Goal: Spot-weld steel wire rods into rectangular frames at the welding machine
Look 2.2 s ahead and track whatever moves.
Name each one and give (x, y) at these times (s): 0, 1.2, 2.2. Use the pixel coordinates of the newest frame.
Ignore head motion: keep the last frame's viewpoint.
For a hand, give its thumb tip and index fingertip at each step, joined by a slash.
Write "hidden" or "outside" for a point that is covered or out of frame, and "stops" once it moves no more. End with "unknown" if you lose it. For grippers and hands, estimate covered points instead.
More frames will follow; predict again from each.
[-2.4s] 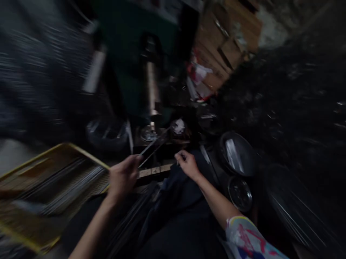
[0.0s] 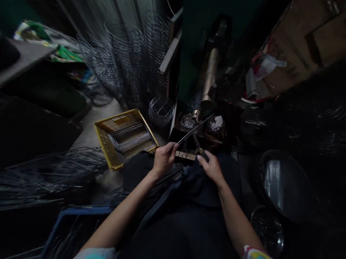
rectangular wire frame: (192, 132) (193, 143) (195, 137)
dark metal pliers: (200, 148) (209, 153) (207, 150)
left hand: (178, 145)/(179, 148) (174, 149)/(173, 155) (176, 149)/(176, 153)
right hand: (198, 156)/(199, 158) (211, 162)/(211, 160) (206, 156)/(210, 160)

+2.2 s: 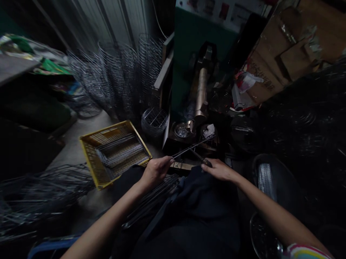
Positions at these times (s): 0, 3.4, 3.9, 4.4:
rectangular wire frame: (190, 148) (199, 158) hidden hidden
dark metal pliers: (202, 160) (213, 174) (209, 169) (205, 160)
left hand: (172, 161)/(172, 165) (174, 168)/(176, 168) unknown
right hand: (202, 166)/(205, 169) (211, 180)/(213, 182) (214, 178)/(211, 174) (218, 167)/(210, 163)

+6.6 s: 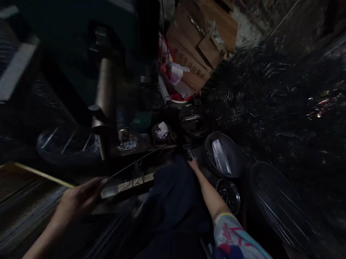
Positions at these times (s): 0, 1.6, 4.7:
left hand: (104, 187)/(108, 184) outside outside
right hand: (186, 160)/(187, 161) (183, 159)/(187, 158) (217, 159)/(215, 157)

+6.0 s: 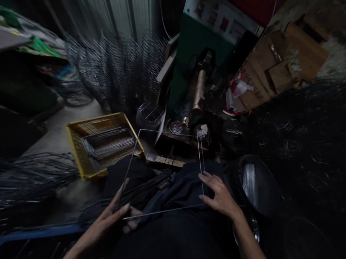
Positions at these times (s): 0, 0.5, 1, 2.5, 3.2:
rectangular wire frame: (165, 173) (166, 173) (174, 171) (185, 171) (185, 171)
straight steel rod: (201, 161) (200, 164) (187, 165) (187, 169) (187, 171)
left hand: (133, 203)/(125, 184) (134, 203)/(127, 182) (140, 199)/(135, 181) (146, 205)/(146, 181) (147, 203)/(147, 179)
right hand: (202, 196)/(199, 176) (200, 197)/(196, 178) (183, 203)/(181, 181) (187, 216)/(183, 190) (186, 213)/(184, 186)

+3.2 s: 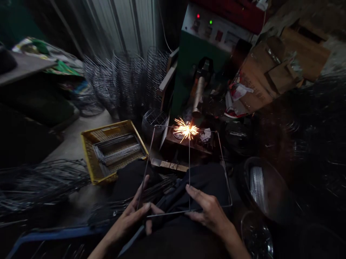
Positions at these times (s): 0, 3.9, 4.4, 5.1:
rectangular wire frame: (188, 171) (198, 149) (186, 144) (182, 138)
left hand: (152, 202)/(152, 180) (185, 146)/(181, 150) (171, 152)/(167, 159) (169, 148)/(165, 155)
right hand: (190, 214)/(187, 186) (257, 193)/(255, 197) (191, 146)/(191, 151) (187, 137)/(187, 142)

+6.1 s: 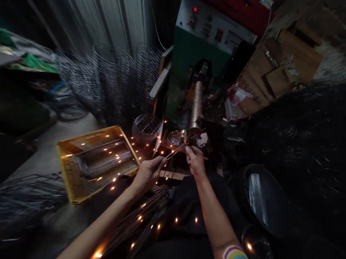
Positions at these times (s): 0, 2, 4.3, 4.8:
left hand: (166, 161)/(164, 168) (68, 188)/(66, 191) unknown
right hand: (186, 147)/(187, 151) (180, 189)/(180, 189) (249, 191)/(251, 195) (257, 198)/(257, 196)

